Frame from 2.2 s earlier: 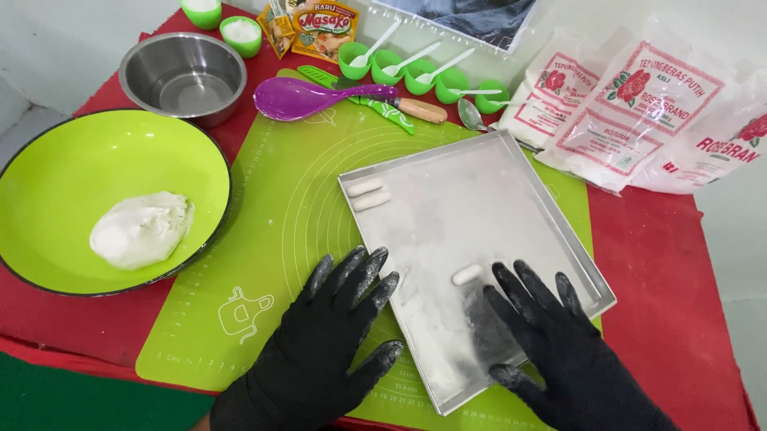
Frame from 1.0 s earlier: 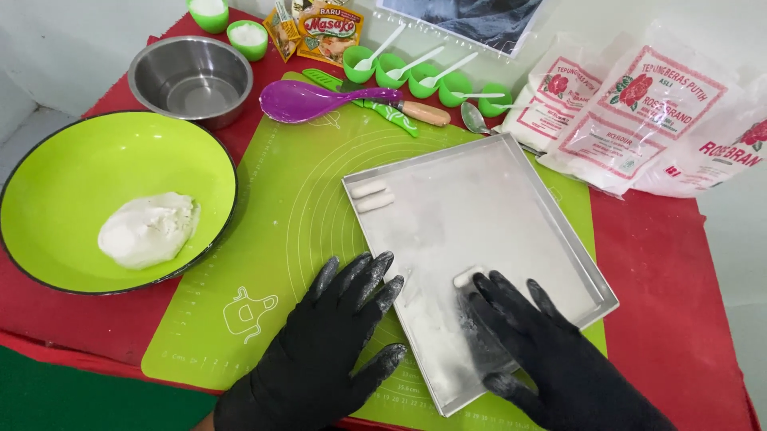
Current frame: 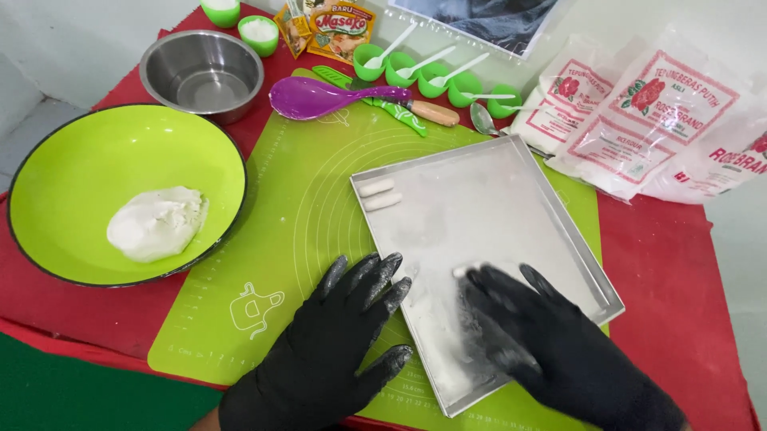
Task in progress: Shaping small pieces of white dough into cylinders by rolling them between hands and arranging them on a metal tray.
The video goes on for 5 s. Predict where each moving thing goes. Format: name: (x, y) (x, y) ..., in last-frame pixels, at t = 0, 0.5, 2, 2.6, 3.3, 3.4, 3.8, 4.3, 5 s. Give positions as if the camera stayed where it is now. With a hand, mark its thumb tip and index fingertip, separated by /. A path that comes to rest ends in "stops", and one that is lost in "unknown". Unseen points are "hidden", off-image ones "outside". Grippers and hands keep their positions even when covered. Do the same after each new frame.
small white dough piece: (470, 271) hidden hidden hidden (445, 249) (445, 249) (461, 266) (468, 275) (484, 245)
right hand: (487, 347)/(463, 288) (461, 342)/(449, 269) (468, 314)/(450, 260) (478, 376)/(465, 304) (453, 228)/(430, 198) (450, 258)/(432, 216) (472, 284)/(456, 243) (474, 287)/(457, 270) (486, 246)/(475, 245)

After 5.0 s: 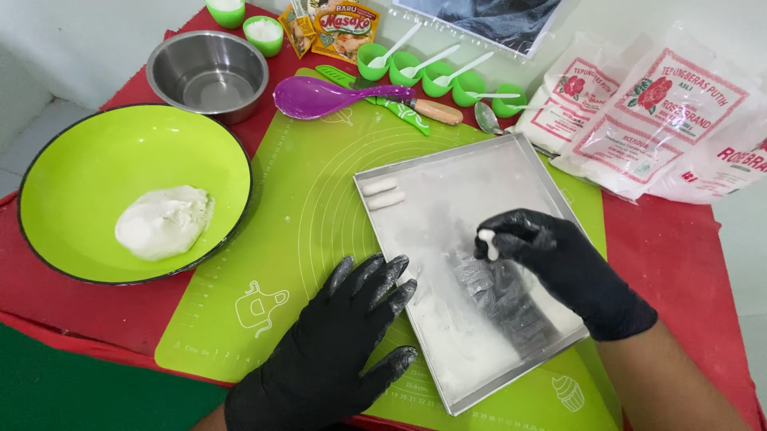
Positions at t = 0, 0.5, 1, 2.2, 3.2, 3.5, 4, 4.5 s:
small white dough piece: (488, 242) (391, 213) (381, 216) (393, 218) (526, 248) (512, 262) (491, 244) (496, 239)
left hand: (412, 354)/(415, 286) (410, 354)/(412, 287) (410, 352)/(411, 285) (410, 354)/(409, 285) (512, 247)/(530, 237) (507, 252)/(522, 244) (488, 257)/(497, 234) (498, 239)/(503, 241)
right hand: (489, 243)/(479, 242) (401, 218)/(396, 203) (394, 224)/(379, 211) (388, 234)/(380, 215) (525, 258)/(540, 233) (509, 269)/(528, 259) (502, 265)/(509, 243) (509, 270)/(510, 226)

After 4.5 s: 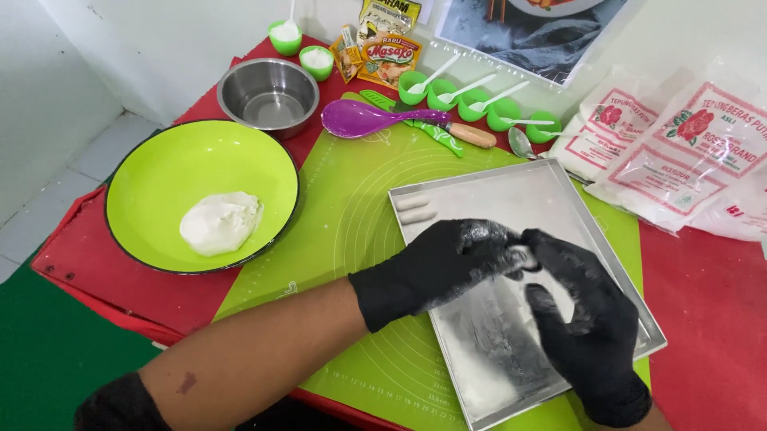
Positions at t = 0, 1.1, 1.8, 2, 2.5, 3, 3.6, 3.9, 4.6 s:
small white dough piece: (523, 255) (489, 205) (485, 205) (486, 205) (503, 215) (417, 111) (406, 103) (399, 106) (399, 113)
left hand: (525, 256)/(530, 259) (485, 203)/(504, 194) (481, 202)/(497, 196) (483, 203)/(500, 198) (517, 222)/(517, 204) (422, 117)/(416, 91) (404, 110)/(411, 104) (403, 108)/(406, 95) (396, 109)/(410, 92)
right hand: (534, 286)/(536, 245) (532, 290)/(516, 242) (514, 374)/(487, 312) (533, 370)/(497, 336) (536, 281)/(531, 275) (568, 261)/(572, 248) (476, 171)/(478, 139) (461, 143)/(458, 126) (469, 140)/(469, 126)

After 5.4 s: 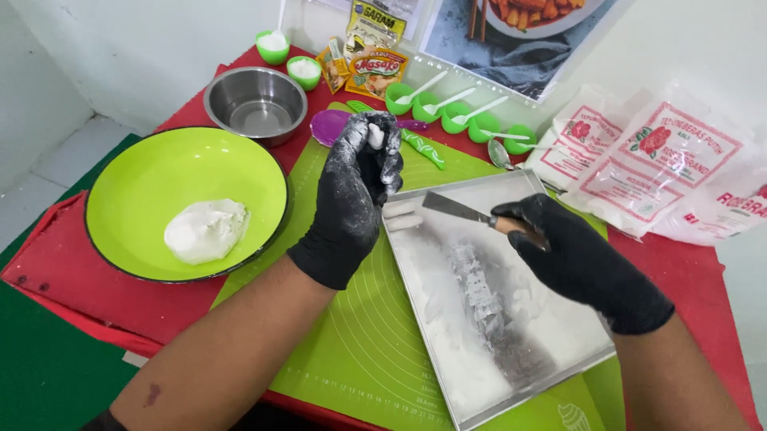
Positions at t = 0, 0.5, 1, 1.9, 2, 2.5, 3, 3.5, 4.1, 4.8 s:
small white dough piece: (376, 136) (378, 140) (368, 135) (373, 135) (374, 136) (399, 153) (421, 180) (441, 207) stops
metal scraper with wooden handle: (489, 220) (520, 245) (500, 240) (500, 240) (500, 240) (529, 250) (556, 341) (523, 366) (502, 311) (535, 374)
left hand: (373, 126)/(372, 145) (376, 130)/(380, 143) (368, 130)/(376, 131) (367, 132)/(384, 120) (369, 132)/(386, 123) (396, 146)/(409, 152) (435, 184)/(448, 190) (448, 204)/(456, 204) stops
right hand: (510, 232)/(497, 215) (523, 263)/(532, 239) (446, 127)/(441, 110) (440, 113)/(444, 102) (458, 104)/(460, 86) (523, 274)/(534, 252) (588, 402)/(588, 370) (546, 425)/(525, 364) (506, 352)/(499, 309) outside/(534, 371)

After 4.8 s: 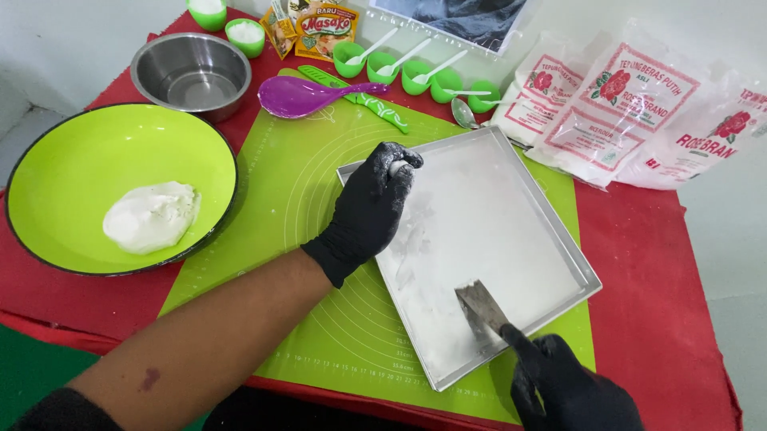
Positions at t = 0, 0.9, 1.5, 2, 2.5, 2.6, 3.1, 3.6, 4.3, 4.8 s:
metal scraper with wooden handle: (502, 327) (449, 231) (513, 351) (493, 352) (446, 268) (445, 263) (483, 355) (429, 297) (465, 321) (435, 239)
right hand: (527, 383)/(504, 324) (457, 271)/(471, 254) (548, 393)/(518, 359) (499, 359)/(525, 404) (460, 316)/(449, 271) (458, 309)/(447, 265) (487, 371)/(518, 429) (429, 415)/(436, 368) (475, 396)/(465, 319) (445, 285)/(437, 240)

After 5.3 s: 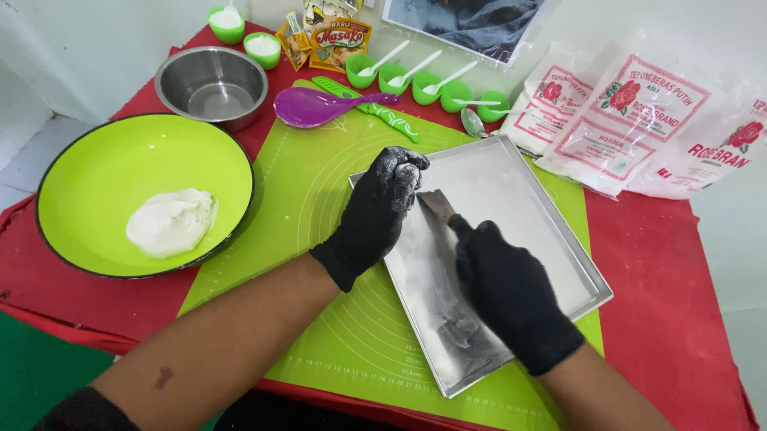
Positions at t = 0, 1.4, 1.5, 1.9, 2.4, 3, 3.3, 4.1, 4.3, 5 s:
small white dough piece: (406, 171) (407, 170) (407, 170) (402, 162) (413, 157) (434, 184) (434, 180) (431, 195) (430, 196) (432, 190)
metal scraper with wooden handle: (452, 219) (484, 301) (482, 291) (504, 275) (527, 264) (517, 239) (503, 257) (510, 260) (515, 262) (520, 261)
left hand: (409, 166)/(424, 167) (410, 166)/(424, 168) (408, 165)/(422, 167) (404, 161)/(418, 160) (415, 155)/(426, 141) (418, 171)/(448, 171) (408, 160)/(446, 166) (412, 167)/(438, 189) (411, 168)/(436, 189) (443, 193)/(447, 186)
right hand: (466, 262)/(463, 230) (508, 352)/(490, 299) (503, 339)/(488, 289) (511, 303)/(509, 263) (534, 287)/(535, 254) (531, 249)/(510, 246) (516, 256)/(496, 274) (521, 268)/(508, 273) (523, 268)/(513, 282) (528, 268)/(515, 276)

